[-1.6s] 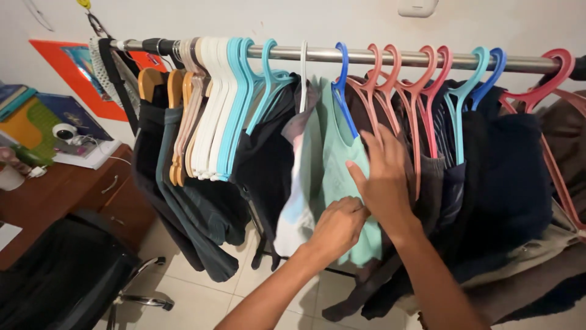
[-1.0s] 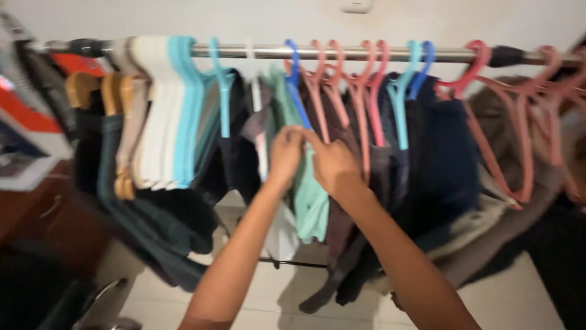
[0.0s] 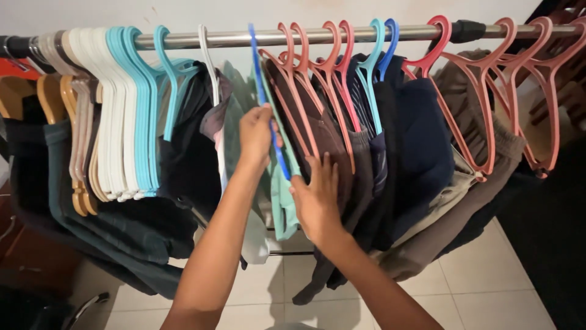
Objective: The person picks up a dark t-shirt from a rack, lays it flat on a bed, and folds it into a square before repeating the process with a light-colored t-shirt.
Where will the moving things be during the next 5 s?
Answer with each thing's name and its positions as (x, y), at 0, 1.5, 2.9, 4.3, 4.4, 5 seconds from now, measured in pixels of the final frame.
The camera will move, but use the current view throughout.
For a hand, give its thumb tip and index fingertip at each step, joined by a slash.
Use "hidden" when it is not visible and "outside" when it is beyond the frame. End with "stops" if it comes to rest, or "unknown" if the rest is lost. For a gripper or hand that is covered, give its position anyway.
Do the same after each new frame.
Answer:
mint green t-shirt: (282, 183) (289, 195) (315, 236) (337, 253) (350, 262) (388, 272)
dark blue plastic hanger: (267, 110) (246, 112) (250, 107) (230, 127) stops
empty salmon pink hanger: (293, 87) (247, 109) (252, 109) (238, 126) stops
salmon hanger with brown garment: (313, 101) (313, 101) (313, 101) (276, 114) (282, 115) (361, 128)
salmon hanger with black garment: (339, 105) (339, 105) (338, 100) (292, 124) (299, 125) (343, 142)
bright pink hanger with gray garment: (358, 130) (358, 130) (358, 130) (358, 130) (358, 130) (323, 150)
left hand: (266, 103)/(276, 116) (256, 105)/(256, 111) (256, 107)/(260, 108) (282, 154)/(276, 118) (284, 154)/(274, 115) (323, 144)/(313, 122)
right hand: (291, 187)/(295, 183) (281, 163)/(285, 161) (327, 140)/(343, 129) (389, 168)/(414, 157) (406, 173)/(434, 162) (418, 171)/(427, 164)

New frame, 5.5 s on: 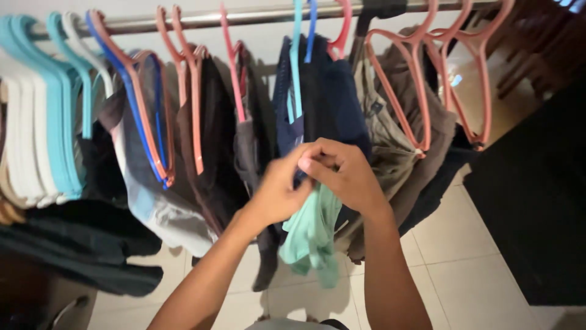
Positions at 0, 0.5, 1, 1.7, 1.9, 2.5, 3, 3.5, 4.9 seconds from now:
mint green t-shirt: (313, 229) (290, 234) (145, 259) outside outside outside outside outside hidden
left hand: (310, 172)/(317, 144) (262, 196)/(266, 199) (63, 248)/(75, 241) outside outside outside outside unknown
right hand: (307, 161)/(308, 162) (282, 195)/(288, 183) (165, 205)/(138, 212) outside outside outside outside unknown

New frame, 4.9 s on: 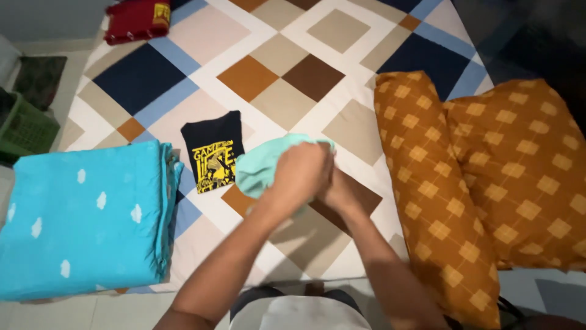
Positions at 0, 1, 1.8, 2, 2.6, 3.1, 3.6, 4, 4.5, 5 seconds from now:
mint green t-shirt: (270, 163) (288, 164) (287, 161) (264, 155) (244, 193) (346, 172) (338, 193) (307, 223) (213, 180) (275, 161)
left hand: (334, 158)/(324, 159) (268, 169)/(273, 168) (265, 172)/(268, 164) (136, 137)/(142, 146) (80, 160)/(103, 161) (204, 180)/(187, 171) (311, 291)/(307, 282) (261, 158)/(273, 160) (45, 98)/(64, 88) (70, 166)/(67, 153)
right hand: (311, 172)/(306, 159) (278, 134)/(270, 131) (278, 147)/(280, 125) (333, 129)/(330, 125) (318, 150)/(320, 141) (318, 159)/(311, 144) (356, 120)/(342, 104) (308, 176)/(300, 174) (330, 194)/(321, 204) (332, 47)/(329, 35)

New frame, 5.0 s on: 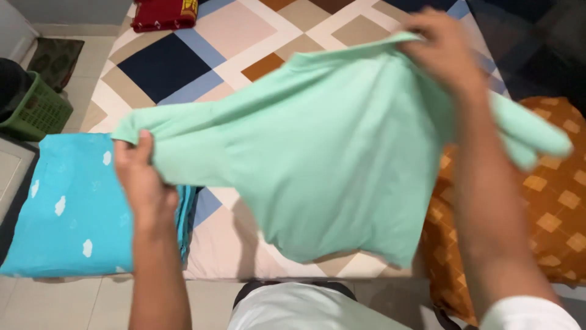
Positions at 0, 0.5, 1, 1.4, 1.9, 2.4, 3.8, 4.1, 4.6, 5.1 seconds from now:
mint green t-shirt: (334, 151) (322, 214) (326, 228) (342, 222) (353, 170) (269, 181) (248, 124) (280, 147) (316, 75) (333, 17)
left hand: (146, 132)/(143, 120) (249, 214)/(232, 207) (272, 217)/(270, 209) (301, 176)/(307, 178) (244, 109)/(257, 110) (214, 113)/(222, 113) (153, 45)/(172, 45) (166, 78)/(172, 79) (194, 35)/(200, 35) outside
right hand: (399, 49)/(398, 37) (326, 250)/(340, 237) (366, 278)/(387, 275) (401, 250)/(399, 247) (461, 211)/(465, 192) (391, 181)/(394, 151) (353, 163)/(346, 154) (396, 115)/(394, 108) (435, 25)/(435, 20) outside

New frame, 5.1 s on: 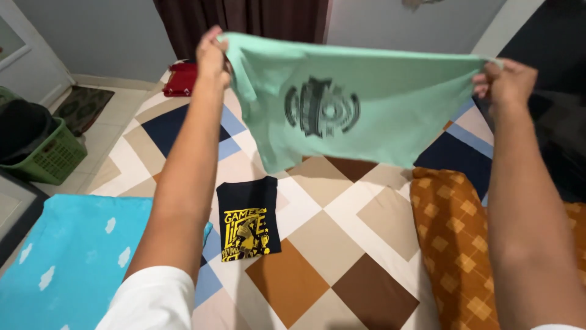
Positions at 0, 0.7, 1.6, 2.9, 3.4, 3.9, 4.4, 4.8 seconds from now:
mint green t-shirt: (348, 103) (309, 218) (317, 229) (318, 220) (316, 243) (319, 243) (320, 241) (321, 239)
left hand: (225, 38)/(219, 23) (218, 234)/(202, 224) (227, 293)/(229, 295) (247, 247)/(239, 250) (234, 278)/(229, 278) (260, 249)/(260, 235) (269, 190)/(266, 188) (253, 205)/(257, 202)
right hand: (488, 65)/(483, 63) (409, 265)/(407, 262) (390, 285)/(388, 288) (390, 261)/(392, 262) (404, 286)/(409, 282) (407, 277)/(412, 275) (382, 218)/(381, 217) (397, 233)/(394, 230)

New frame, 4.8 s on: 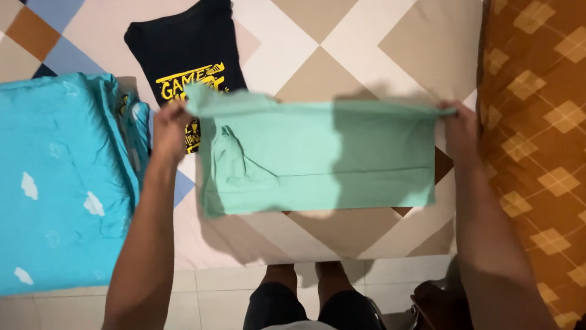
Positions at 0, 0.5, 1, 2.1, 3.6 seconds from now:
mint green t-shirt: (316, 156) (315, 172) (323, 177) (242, 175) (264, 158)
left hand: (191, 116)/(195, 109) (202, 181)/(213, 174) (279, 172)/(280, 156) (214, 183)/(211, 165) (223, 141)/(239, 127)
right hand: (444, 116)/(441, 113) (443, 159)/(436, 157) (425, 164)/(432, 165) (218, 158)/(215, 140) (257, 227)/(233, 208)

